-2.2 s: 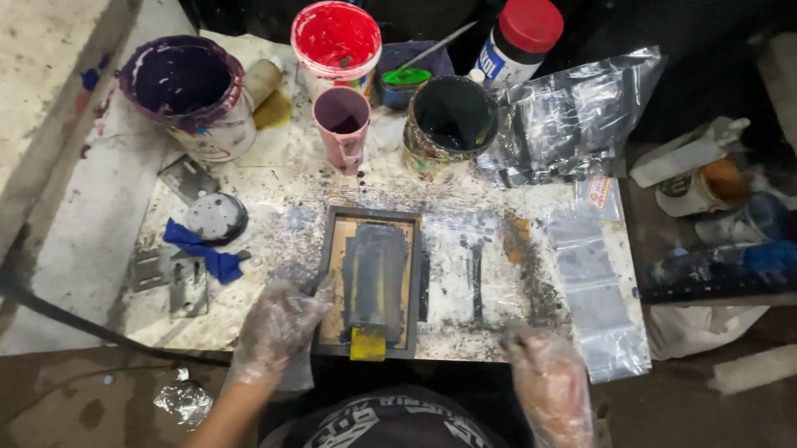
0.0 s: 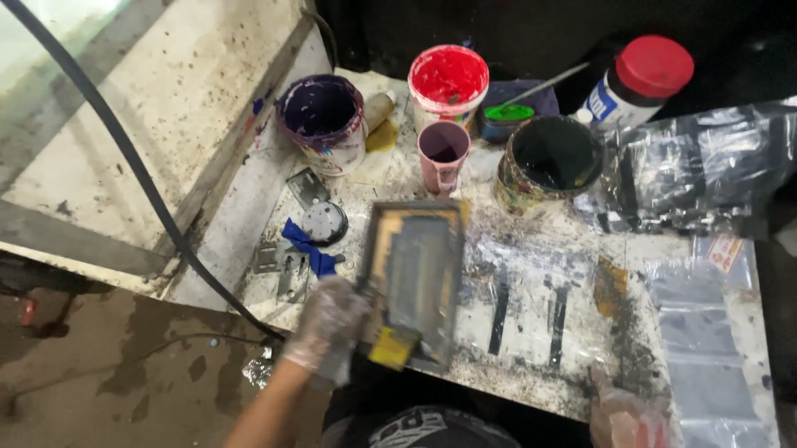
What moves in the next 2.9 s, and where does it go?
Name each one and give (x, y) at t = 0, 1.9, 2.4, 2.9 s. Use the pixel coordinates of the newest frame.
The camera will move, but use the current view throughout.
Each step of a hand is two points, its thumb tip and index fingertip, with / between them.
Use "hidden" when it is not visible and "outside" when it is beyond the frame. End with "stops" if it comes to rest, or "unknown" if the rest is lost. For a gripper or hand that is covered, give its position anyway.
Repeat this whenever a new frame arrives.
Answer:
wooden screen-printing frame with yellow squeegee: (413, 284) (354, 249) (348, 245) (348, 245)
left hand: (371, 294)/(372, 304) (386, 291)/(343, 276) (389, 310)/(346, 344) (407, 347)/(354, 353)
right hand: (645, 438)/(626, 424) (688, 344)/(667, 330) (666, 326)/(643, 318) (625, 336)/(618, 324)

